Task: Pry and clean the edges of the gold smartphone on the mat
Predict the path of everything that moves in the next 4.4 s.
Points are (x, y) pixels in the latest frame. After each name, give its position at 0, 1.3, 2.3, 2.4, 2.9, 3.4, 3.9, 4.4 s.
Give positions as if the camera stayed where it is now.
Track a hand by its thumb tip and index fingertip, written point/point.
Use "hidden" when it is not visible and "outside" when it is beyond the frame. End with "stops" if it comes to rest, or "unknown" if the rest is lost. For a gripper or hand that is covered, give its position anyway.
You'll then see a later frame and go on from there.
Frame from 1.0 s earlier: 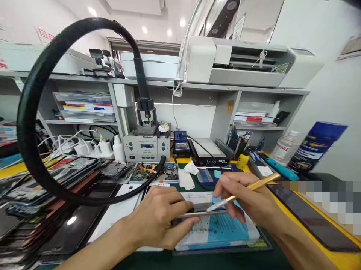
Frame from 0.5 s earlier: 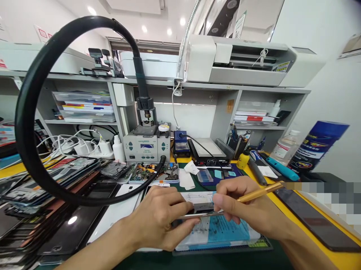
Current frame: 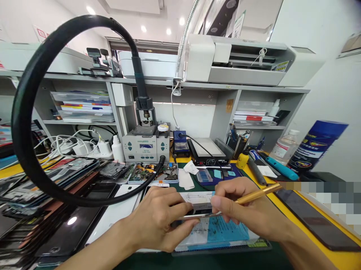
gold-handled craft knife: (246, 199) (248, 203) (257, 209) (257, 209) (256, 209) (258, 212) (252, 202) (242, 194)
right hand: (207, 205)/(218, 216) (205, 209)/(220, 222) (212, 202)/(226, 219) (211, 202)/(226, 220) (211, 201)/(223, 219) (212, 201)/(227, 219) (209, 197)/(222, 217) (204, 194)/(214, 214)

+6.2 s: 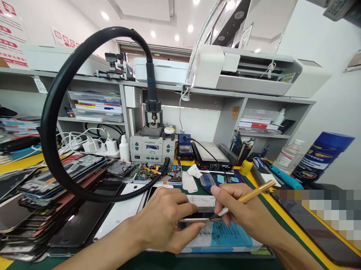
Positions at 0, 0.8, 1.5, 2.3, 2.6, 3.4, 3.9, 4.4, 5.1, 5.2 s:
gold smartphone: (197, 217) (205, 203) (204, 201) (202, 202) (202, 204) (201, 204) (201, 202) (202, 202) (198, 203) (194, 194)
gold-handled craft knife: (246, 198) (264, 172) (278, 172) (247, 176) (238, 177) (234, 176) stops
left hand: (200, 224)/(200, 218) (195, 209)/(212, 203) (193, 202)/(207, 196) (192, 203)/(208, 197) (195, 204)/(209, 197) (188, 204)/(210, 196) (186, 204)/(212, 191) (190, 202)/(212, 191) (190, 202)/(201, 189) (185, 192)/(192, 178)
right hand: (209, 187)/(217, 216) (239, 154)/(237, 169) (242, 158)/(240, 161) unknown

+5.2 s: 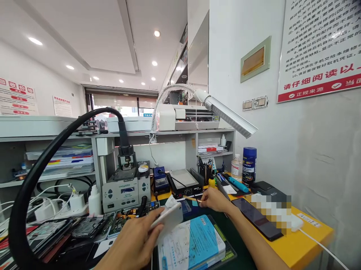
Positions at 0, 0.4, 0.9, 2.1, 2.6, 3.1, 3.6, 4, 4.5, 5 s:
gold smartphone: (168, 222) (146, 205) (142, 205) (167, 234) (168, 237) (169, 237) (171, 239) (173, 240) stops
gold-handled craft knife: (196, 197) (189, 203) (177, 200) stops
crumpled white cleaning cloth: (171, 201) (171, 201) (171, 201) (177, 201) (174, 219) (180, 218) (181, 222) (171, 230) (182, 224) (176, 228)
left hand: (160, 223)/(165, 208) (144, 203)/(148, 195) (138, 199)/(143, 195) (164, 229)/(168, 232) (162, 236)/(165, 237) (163, 240)/(161, 246) (166, 242)/(163, 248) (166, 244)/(164, 249) (168, 243)/(165, 247) (168, 243)/(167, 246)
right hand: (199, 199)/(199, 197) (198, 205)/(198, 201) (191, 189)/(194, 188) (178, 194)/(181, 196) (166, 224)/(166, 226) (175, 220)/(179, 221) (176, 225)/(180, 224) (166, 232)/(173, 230) (176, 228)/(181, 224) (170, 231)/(177, 226)

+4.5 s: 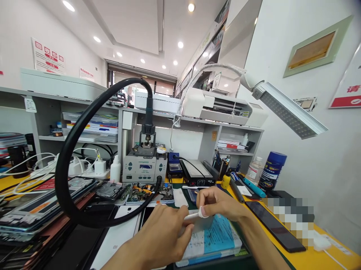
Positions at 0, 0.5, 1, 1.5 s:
crumpled white cleaning cloth: (202, 212) (196, 214) (198, 212) (198, 202)
left hand: (188, 226)/(183, 228) (188, 225)/(185, 228) (188, 224)/(184, 227) (181, 222)/(174, 220)
right hand: (199, 215)/(203, 212) (194, 216)/(199, 212) (195, 215)/(199, 214) (192, 207)/(190, 209)

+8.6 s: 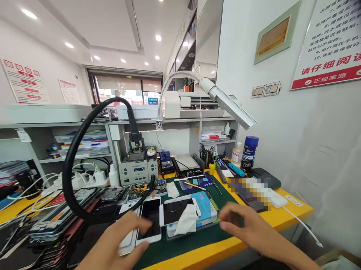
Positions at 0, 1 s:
gold smartphone: (179, 211) (179, 198)
crumpled white cleaning cloth: (187, 220) (179, 190)
right hand: (219, 230)/(220, 230) (179, 187)/(175, 191)

